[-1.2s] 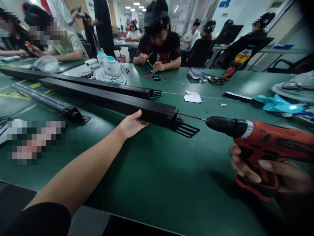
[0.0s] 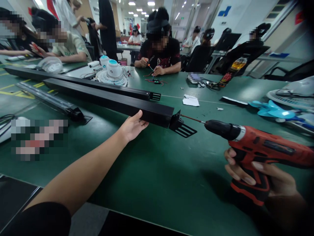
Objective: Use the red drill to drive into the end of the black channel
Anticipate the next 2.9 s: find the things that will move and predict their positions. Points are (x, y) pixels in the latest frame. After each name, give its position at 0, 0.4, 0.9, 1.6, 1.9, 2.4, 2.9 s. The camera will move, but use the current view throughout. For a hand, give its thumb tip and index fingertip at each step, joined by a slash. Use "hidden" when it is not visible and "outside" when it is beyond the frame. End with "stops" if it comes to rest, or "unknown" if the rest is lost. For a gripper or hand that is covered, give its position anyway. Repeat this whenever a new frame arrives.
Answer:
red cordless drill: (255, 147) (255, 148) (255, 149) (264, 148) (260, 147) (258, 145) (257, 145)
black slotted end bracket: (182, 127) (179, 126) (178, 126) (177, 134) stops
left hand: (143, 108)/(143, 112) (141, 106)/(140, 110) (140, 106)/(140, 109) (141, 108)/(140, 110) (141, 109)/(140, 112) (137, 112)/(136, 111) (148, 119)/(139, 112)
right hand: (253, 163)/(234, 156) (257, 166)/(234, 157) (255, 164)/(236, 155) (263, 164)/(240, 157) (257, 158)/(242, 151) (254, 159)/(238, 151) (252, 159)/(238, 150)

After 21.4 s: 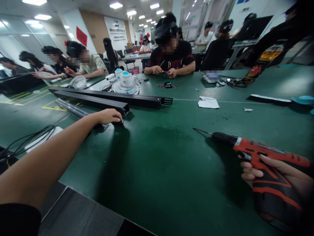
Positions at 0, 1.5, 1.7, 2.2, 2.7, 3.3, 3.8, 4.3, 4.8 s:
red cordless drill: (260, 159) (260, 159) (259, 157) (262, 156) (262, 156) (266, 156) (276, 156) (284, 155) (285, 156)
long black channel: (109, 96) (109, 96) (109, 96) (106, 94) (109, 99) (118, 103) (130, 109) (137, 115) (141, 117)
left hand: (119, 121)/(121, 122) (105, 110)/(108, 113) (135, 104)/(138, 96) (150, 110)/(152, 99) (144, 120)/(149, 109) (159, 125)/(164, 116) (181, 136)/(187, 128) (195, 146)/(199, 137) (203, 156)/(217, 138)
right hand: (260, 160)/(245, 158) (260, 160)/(247, 160) (259, 158)/(247, 161) (259, 158)/(252, 159) (257, 159)/(249, 161) (264, 157)/(252, 157) unknown

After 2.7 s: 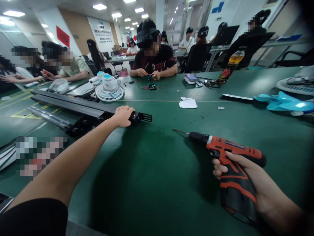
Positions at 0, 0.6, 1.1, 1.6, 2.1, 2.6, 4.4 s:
red cordless drill: (228, 151) (232, 151) (239, 150) (245, 149) (246, 150) (244, 148) (249, 149)
long black channel: (87, 105) (97, 108) (110, 114) (119, 120) (123, 122) (131, 123) (121, 119)
left hand: (129, 123)/(133, 113) (142, 128)/(148, 119) (163, 138)/(169, 129) (175, 147)/(180, 137) (183, 156)/(193, 137) (106, 130)/(98, 118) (172, 151)/(168, 129)

